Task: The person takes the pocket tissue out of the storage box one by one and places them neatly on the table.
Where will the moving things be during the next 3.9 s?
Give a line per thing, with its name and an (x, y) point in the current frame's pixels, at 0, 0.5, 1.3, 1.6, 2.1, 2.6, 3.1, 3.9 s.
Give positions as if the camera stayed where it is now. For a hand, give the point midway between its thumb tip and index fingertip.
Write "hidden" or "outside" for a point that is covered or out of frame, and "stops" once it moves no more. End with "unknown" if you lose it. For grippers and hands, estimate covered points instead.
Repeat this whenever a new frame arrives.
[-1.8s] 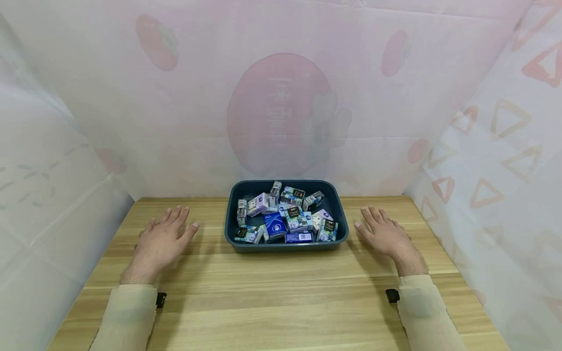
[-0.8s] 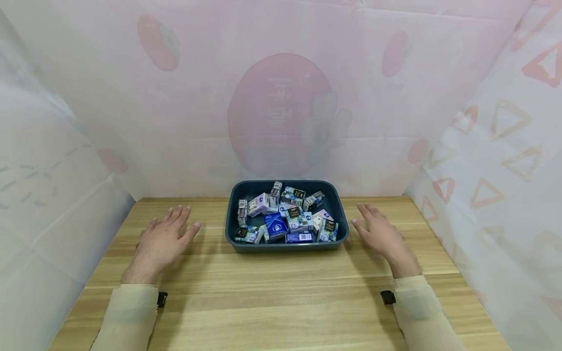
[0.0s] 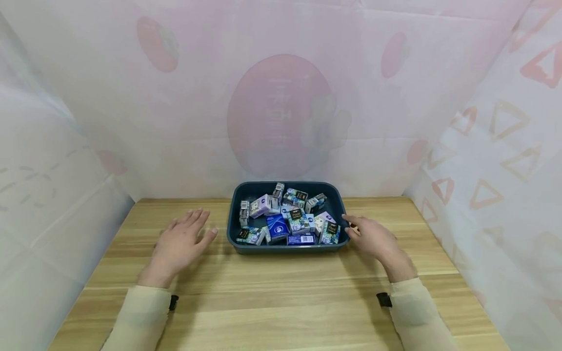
right hand: (335, 223) (336, 223) (334, 208) stops

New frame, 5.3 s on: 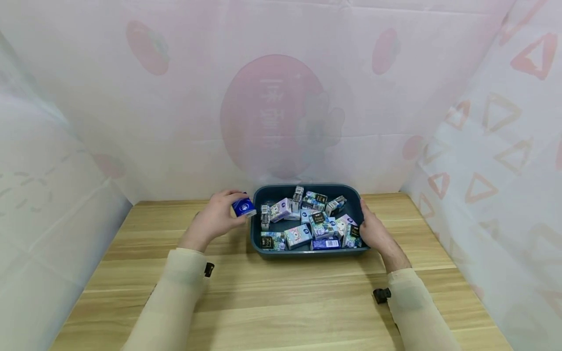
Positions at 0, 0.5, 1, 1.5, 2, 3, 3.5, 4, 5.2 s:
dark blue tissue pack: (244, 208) (217, 207) (200, 211) (182, 215) (176, 214) (173, 214) (171, 213) stops
left hand: (240, 206) (214, 205) (198, 212) (182, 215) (176, 214) (172, 214) (189, 208) (212, 205) (261, 220)

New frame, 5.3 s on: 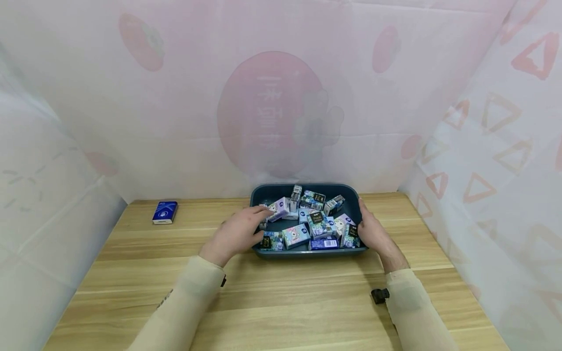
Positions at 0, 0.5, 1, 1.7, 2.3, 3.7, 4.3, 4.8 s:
floral tissue pack with black label: (271, 241) (271, 241) (277, 241) (277, 234) (262, 222) (209, 203) (192, 207) (190, 210)
left hand: (261, 222) (273, 230) (271, 239) (274, 229) (260, 214) (201, 195) (182, 200) (177, 200)

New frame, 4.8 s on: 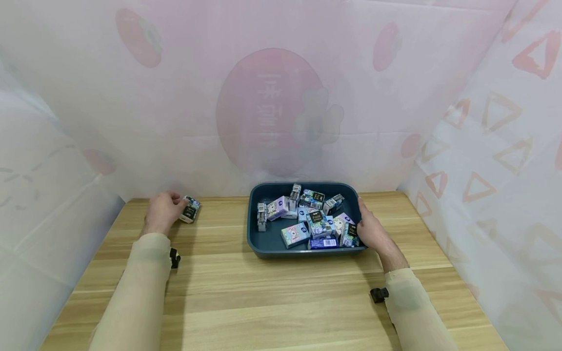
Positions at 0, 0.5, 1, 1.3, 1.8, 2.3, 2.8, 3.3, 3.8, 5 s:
left hand: (176, 199) (175, 199) (183, 207) (184, 207) (185, 204) (198, 198) (220, 195) (242, 198) (259, 207) (261, 207)

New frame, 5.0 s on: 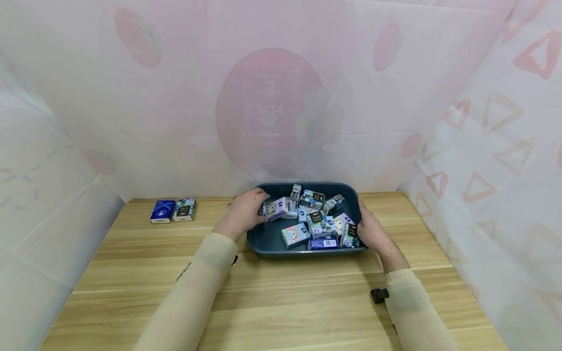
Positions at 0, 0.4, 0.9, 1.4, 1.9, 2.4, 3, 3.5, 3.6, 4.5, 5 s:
floral tissue pack with black label: (262, 210) (255, 203) (242, 197) (226, 200) (217, 204) (210, 207) (206, 207) stops
left hand: (261, 207) (254, 200) (241, 195) (228, 199) (216, 203) (210, 205) (201, 207) (200, 208) (199, 208) (213, 203) (234, 199)

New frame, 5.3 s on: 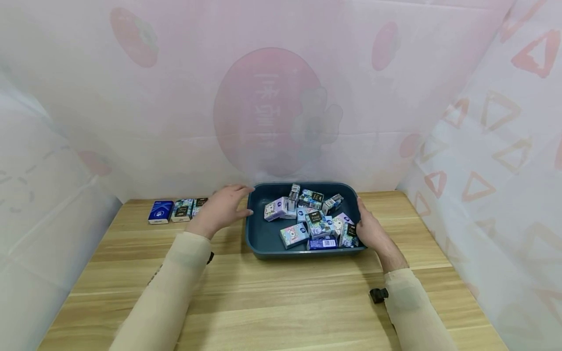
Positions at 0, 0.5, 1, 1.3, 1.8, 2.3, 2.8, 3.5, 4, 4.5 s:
lavender tissue pack: (275, 209) (275, 209) (279, 207) (279, 207) (278, 205) (274, 197) (264, 193) (241, 189) (233, 195) (228, 204)
left hand: (246, 200) (266, 207) (273, 207) (272, 206) (272, 203) (270, 196) (260, 190) (235, 187) (228, 194) (224, 202)

